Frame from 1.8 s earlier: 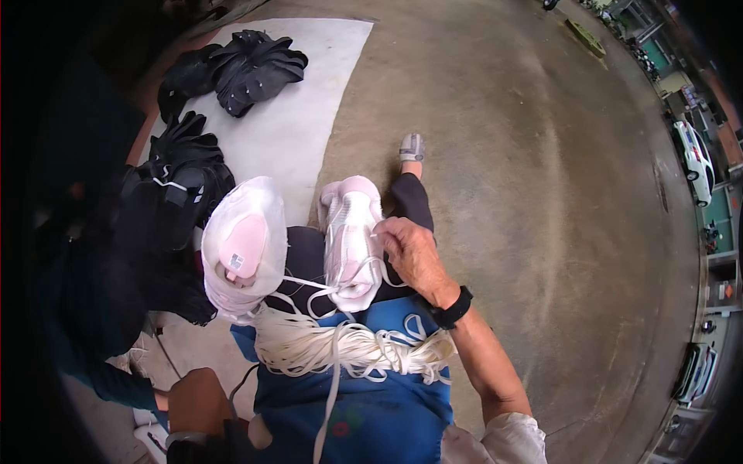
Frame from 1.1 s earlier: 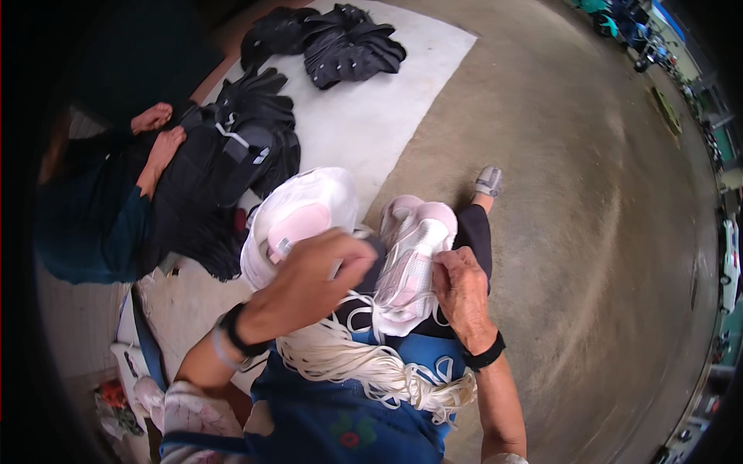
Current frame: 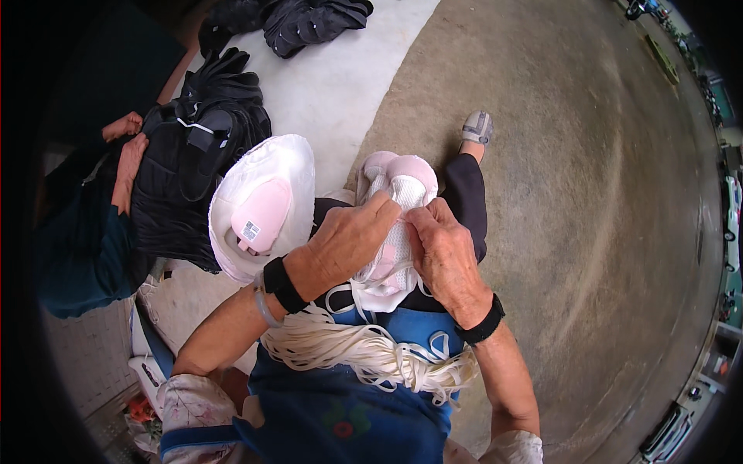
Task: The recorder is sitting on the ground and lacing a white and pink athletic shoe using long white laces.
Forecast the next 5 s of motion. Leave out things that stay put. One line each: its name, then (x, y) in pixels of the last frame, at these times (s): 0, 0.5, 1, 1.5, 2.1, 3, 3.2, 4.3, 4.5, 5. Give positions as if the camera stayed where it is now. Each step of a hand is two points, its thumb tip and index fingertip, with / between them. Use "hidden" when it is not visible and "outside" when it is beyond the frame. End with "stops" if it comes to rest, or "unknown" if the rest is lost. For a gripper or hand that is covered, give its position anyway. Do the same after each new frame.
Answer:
long white shoelace: (403, 217) (385, 221) (388, 219) (392, 218) (342, 193) (358, 251) (356, 234) (206, 257) (332, 243) (343, 232)
left hand: (381, 227)/(387, 218) (384, 228)/(381, 212) (387, 224)/(385, 214) (378, 219)/(377, 214) (334, 207)/(341, 197) (355, 256)/(361, 255) (338, 268)/(350, 270) (80, 290)/(84, 268) (287, 245)/(294, 254) (345, 274)/(343, 283)
right hand: (416, 233)/(415, 226) (409, 229)/(403, 220) (412, 234)/(410, 222) (418, 231)/(419, 216) (356, 278)/(352, 270) (368, 241)/(356, 232) (384, 239)/(374, 226) (350, 376)/(330, 355) (407, 344)/(393, 320) (438, 353)/(431, 330)

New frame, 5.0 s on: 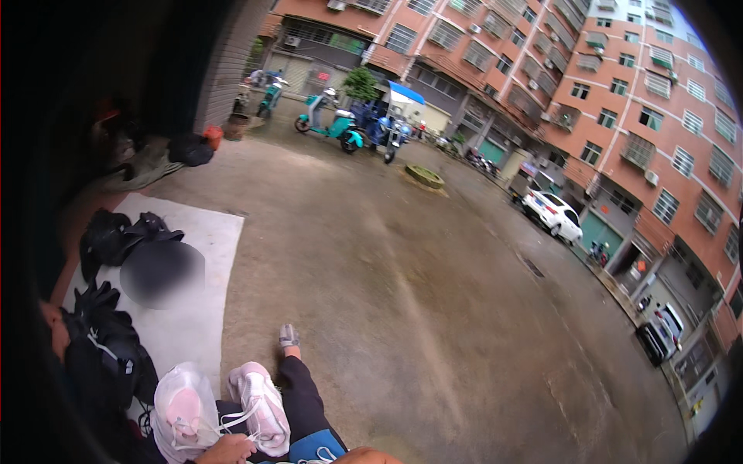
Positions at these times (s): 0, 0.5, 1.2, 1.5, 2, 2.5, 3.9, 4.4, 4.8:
long white shoelace: (236, 419) (236, 419) (240, 415) (240, 417) (238, 416) (236, 415) (257, 400) stops
left hand: (250, 444)/(253, 453) (249, 436)/(254, 446) (253, 436)/(256, 445) (254, 434)/(257, 443) (247, 433)/(254, 442) (257, 431)/(259, 431) (245, 405)/(243, 397) (246, 403)/(245, 408) (245, 403)/(243, 406)
right hand: (309, 433)/(299, 425) (273, 417)/(262, 411) (261, 414)/(251, 410) (253, 417)/(243, 415) outside (258, 426)/(254, 416) (283, 406)/(283, 400) (290, 398)/(286, 394) (288, 402)/(284, 396)

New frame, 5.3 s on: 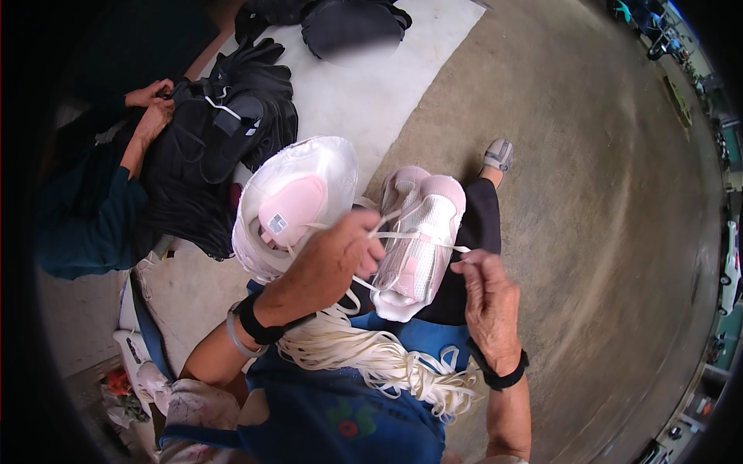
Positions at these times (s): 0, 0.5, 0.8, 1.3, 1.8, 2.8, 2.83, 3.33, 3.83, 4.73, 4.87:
long white shoelace: (412, 237) (404, 218) (419, 233) (418, 233) (418, 235) (413, 227) (414, 227) (427, 233) (439, 230) (431, 241) (431, 235)
left hand: (363, 240)/(375, 228) (389, 238)/(388, 239) (396, 231)/(393, 229) (392, 228)/(388, 225) (398, 225)/(395, 222) (405, 256)/(401, 229) (404, 259)/(400, 229) (401, 246)/(404, 226) (428, 247)/(413, 216) (425, 250)/(413, 219) (418, 252)/(405, 213)
right hand: (466, 266)/(464, 254) (432, 248)/(426, 227) (458, 259)/(455, 254) (449, 253)/(451, 249) (453, 250)/(454, 246) (437, 263)/(455, 246) (434, 266)/(454, 248) (445, 264)/(450, 238) (442, 261)/(445, 239) (443, 269)/(441, 253) (445, 266)/(443, 242)

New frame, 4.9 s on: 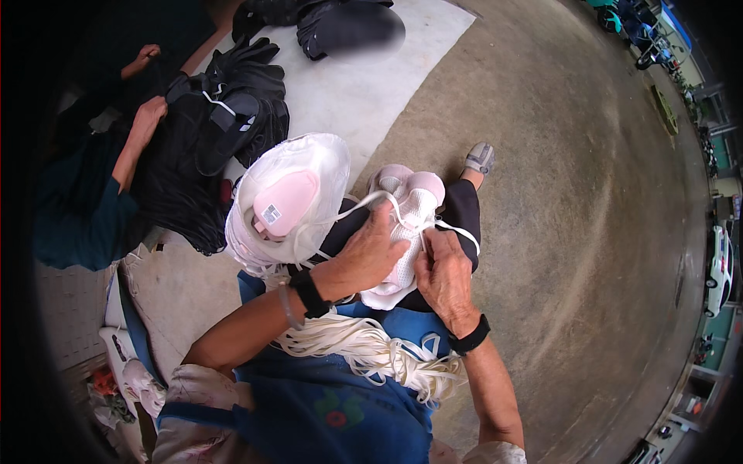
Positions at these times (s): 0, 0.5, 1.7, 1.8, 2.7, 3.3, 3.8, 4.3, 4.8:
white and pink shoe upper: (411, 238) (405, 240) (400, 220) (403, 217) (390, 237) (399, 242) (398, 248) (398, 248) (405, 246)
long white shoelace: (414, 227) (406, 222) (397, 215) (400, 212) (392, 219) (394, 231) (413, 276) (431, 307) (421, 295)
left hand: (402, 244)/(390, 207) (389, 248)/(391, 216) (379, 235)/(385, 220) (379, 231)/(388, 219) (380, 227)/(385, 215) (379, 253)/(378, 276) (407, 367)/(413, 370) (404, 440)/(404, 429) (390, 242)/(382, 232)
right hand: (427, 257)/(425, 234) (420, 255)/(417, 237) (393, 231)/(404, 235) (394, 229)/(404, 233) (389, 229)/(398, 234) (374, 415)/(375, 412) (447, 287)/(423, 311) (441, 358)/(413, 364) (417, 355)/(397, 359)

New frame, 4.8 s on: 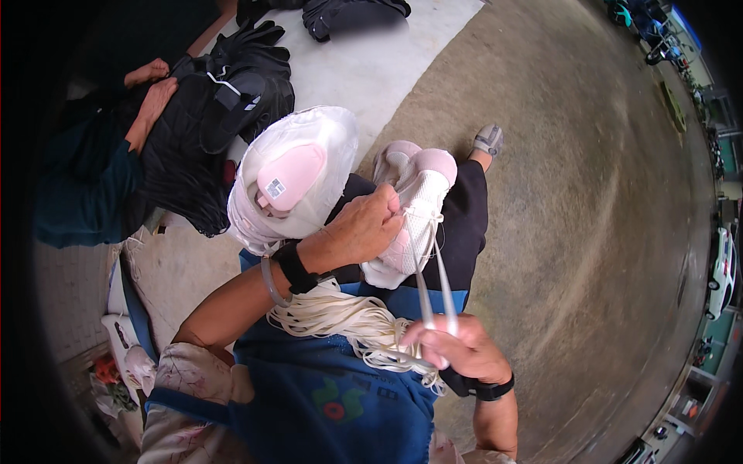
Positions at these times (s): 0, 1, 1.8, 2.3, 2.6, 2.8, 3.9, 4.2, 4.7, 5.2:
long white shoelace: (430, 273) (387, 259) (414, 217) (412, 242) (407, 208) (402, 205) (394, 225) (388, 193) (372, 233) (356, 223)
left hand: (398, 218)/(390, 208) (420, 218)/(426, 236) (417, 238)/(418, 245) (393, 229)/(406, 238) (393, 208)/(379, 242) (379, 201)/(374, 232) (386, 239)/(385, 263) (378, 185)/(384, 214) (351, 110)/(372, 125) (323, 98)/(354, 126)
right hand: (424, 335)/(404, 339) (356, 341)/(351, 330) (439, 213)/(440, 204) (451, 230)/(448, 221) (428, 217)/(431, 209) (431, 215)/(434, 210) (421, 238)/(434, 214) (423, 221)/(430, 212) (481, 228)/(462, 234) (429, 252)/(412, 248)

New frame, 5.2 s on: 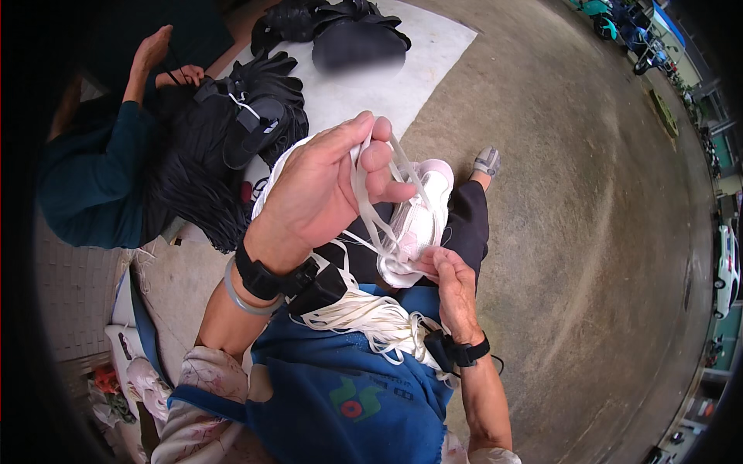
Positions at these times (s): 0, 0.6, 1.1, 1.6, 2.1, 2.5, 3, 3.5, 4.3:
long white shoelace: (377, 220) (408, 198) (426, 271) (404, 247) (415, 241) (431, 250) (430, 247) (417, 245) (414, 220)
left hand: (360, 113)/(384, 133) (365, 137)/(380, 214) (417, 398)/(398, 400) (414, 226)/(424, 239) (419, 251)/(421, 265) (438, 272)/(440, 282) (444, 270)/(443, 294) (415, 267)/(417, 280) (160, 256)/(167, 243)
right hand: (438, 253)/(422, 252) (448, 253)/(441, 250) (431, 250)/(409, 247) (379, 292)/(378, 292) (433, 288)/(432, 276) (441, 254)/(435, 255) (436, 239)/(426, 232) (422, 241)/(414, 249) (508, 239)/(500, 240)

